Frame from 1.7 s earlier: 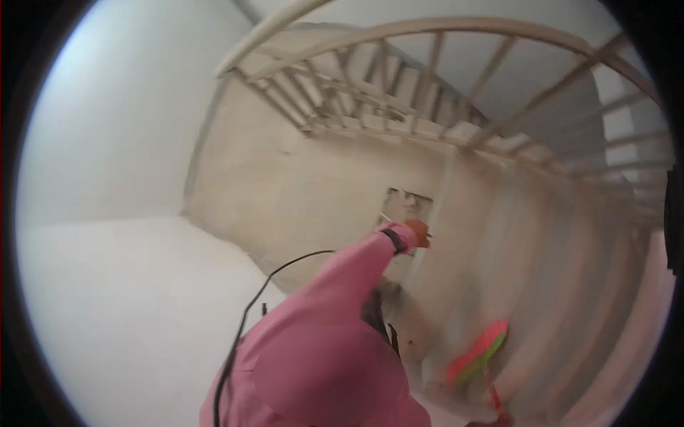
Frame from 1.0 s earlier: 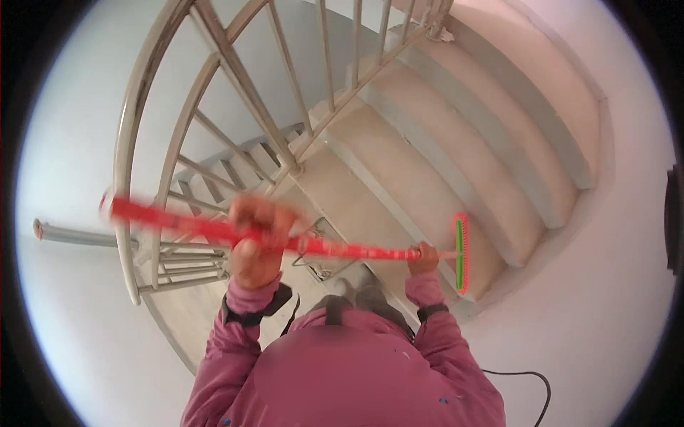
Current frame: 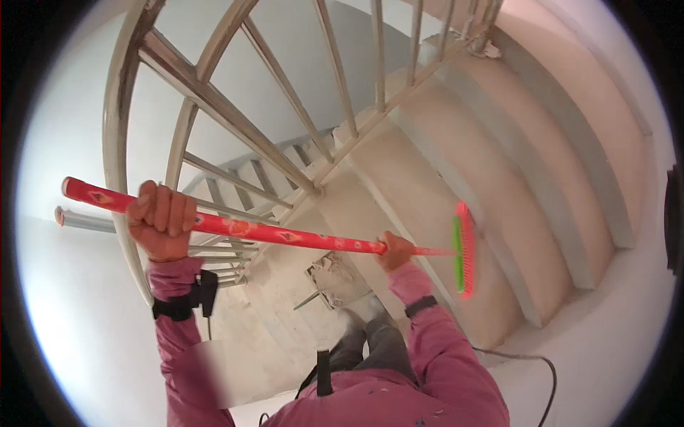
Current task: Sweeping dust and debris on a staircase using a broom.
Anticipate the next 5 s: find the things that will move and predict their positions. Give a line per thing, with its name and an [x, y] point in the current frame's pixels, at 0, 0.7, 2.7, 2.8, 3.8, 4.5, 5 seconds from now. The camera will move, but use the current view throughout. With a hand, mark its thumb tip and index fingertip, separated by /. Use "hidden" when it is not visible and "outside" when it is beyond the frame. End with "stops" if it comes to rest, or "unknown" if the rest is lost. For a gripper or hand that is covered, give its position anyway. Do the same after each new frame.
red-handled broom with green and pink head: [294, 237] [313, 286] [286, 314] [292, 309] [309, 262] [321, 280] [287, 230]
left hand: [142, 206]/[149, 227] [228, 378]/[237, 379] [122, 414]/[113, 403] [121, 403]/[112, 399] [218, 363]/[208, 364] [233, 389]/[227, 387] [215, 324]/[206, 324]
right hand: [372, 240]/[382, 242] [337, 251]/[340, 250] [305, 289]/[316, 287] [313, 282]/[323, 280] [318, 244]/[319, 242] [319, 269]/[321, 267] [304, 207]/[305, 206]

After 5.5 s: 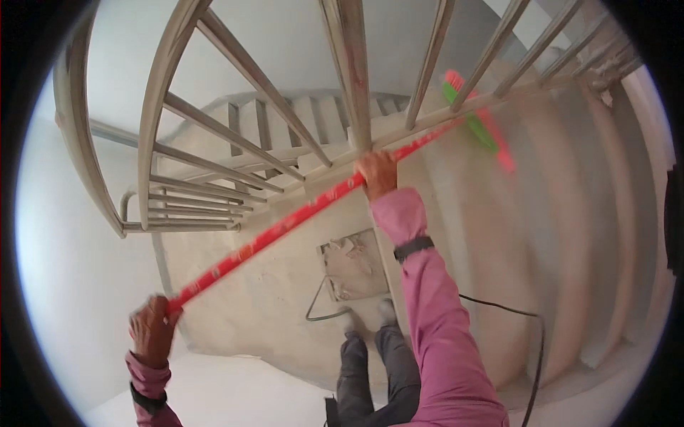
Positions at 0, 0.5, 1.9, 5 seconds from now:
red-handled broom with green and pink head: [315, 206] [351, 335] [275, 384] [354, 418]
left hand: [184, 316]/[173, 316] outside unknown
right hand: [363, 177]/[366, 179] [354, 311]/[358, 312] [276, 363]/[274, 362] [364, 415]/[386, 418]

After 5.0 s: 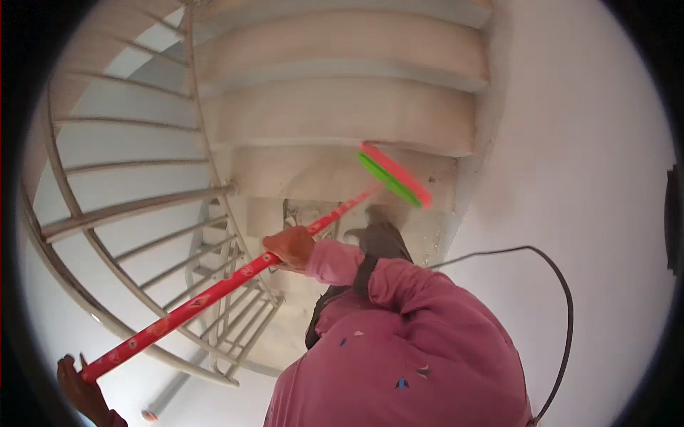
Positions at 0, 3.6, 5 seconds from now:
red-handled broom with green and pink head: [251, 269] [323, 168] [253, 283]
right hand: [269, 265]/[275, 253] [385, 150]/[396, 155] [282, 238]/[292, 230]

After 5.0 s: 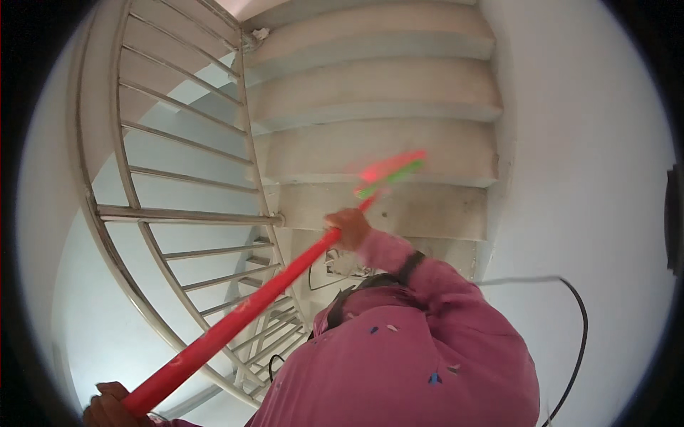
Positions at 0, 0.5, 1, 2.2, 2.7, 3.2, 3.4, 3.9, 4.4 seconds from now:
red-handled broom with green and pink head: [294, 271] [351, 231] [383, 269] [341, 244] [342, 250] [319, 283] [336, 277] [306, 269] [268, 308]
right hand: [323, 235]/[332, 228] [398, 189]/[407, 190] [403, 250]/[416, 252] [366, 239]/[373, 235] [381, 246]/[385, 243] [355, 252]/[365, 251] [404, 251]/[412, 252] [363, 246]/[367, 244] [320, 261]/[325, 257]

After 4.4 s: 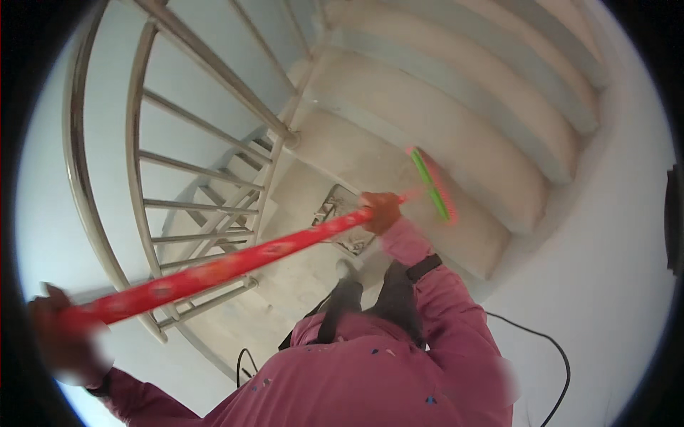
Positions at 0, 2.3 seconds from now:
red-handled broom with green and pink head: [278, 250] [368, 260]
left hand: [52, 286]/[51, 297] [106, 377]/[118, 392]
right hand: [357, 213]/[367, 212] [386, 211]/[397, 214]

